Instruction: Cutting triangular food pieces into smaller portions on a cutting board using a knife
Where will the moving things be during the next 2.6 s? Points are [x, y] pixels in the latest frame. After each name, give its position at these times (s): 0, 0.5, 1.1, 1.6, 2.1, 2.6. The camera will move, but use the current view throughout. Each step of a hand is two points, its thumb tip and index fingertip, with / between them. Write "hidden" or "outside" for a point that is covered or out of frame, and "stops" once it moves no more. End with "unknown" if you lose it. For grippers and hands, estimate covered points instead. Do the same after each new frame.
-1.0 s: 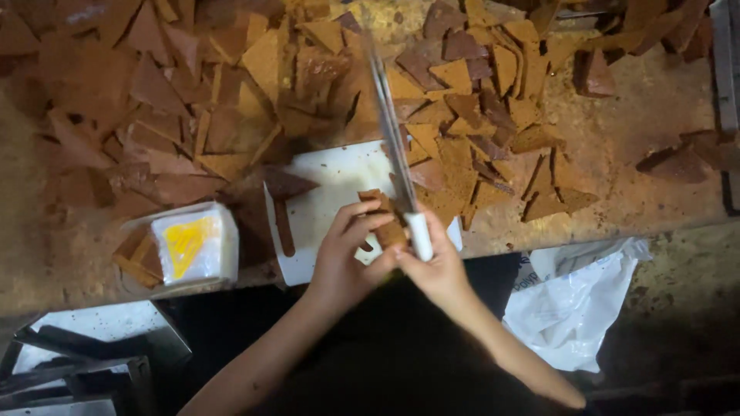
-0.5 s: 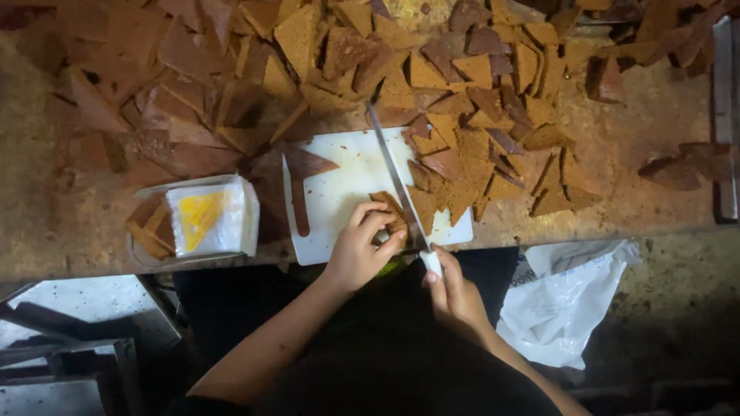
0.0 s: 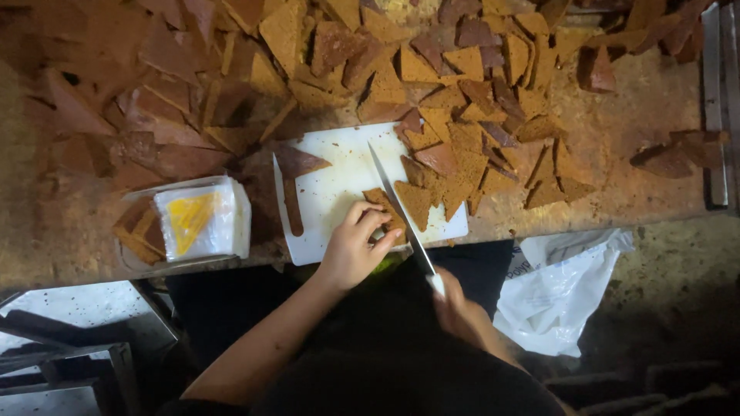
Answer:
white-handled knife: [407, 220] [394, 216] [557, 100] [622, 19] [432, 143] [380, 191]
brown triangular cake piece: hidden hidden hidden hidden [408, 233] [372, 221]
left hand: [398, 232]/[390, 220] [395, 233]/[385, 217] [403, 132]/[397, 63] [406, 188]/[411, 153] [404, 250]/[413, 199] [376, 230]/[364, 213]
right hand: [436, 302]/[437, 271] [421, 288]/[424, 269] [536, 186]/[549, 176] [590, 87]/[605, 82] [421, 229]/[432, 222] [401, 241]/[396, 261]

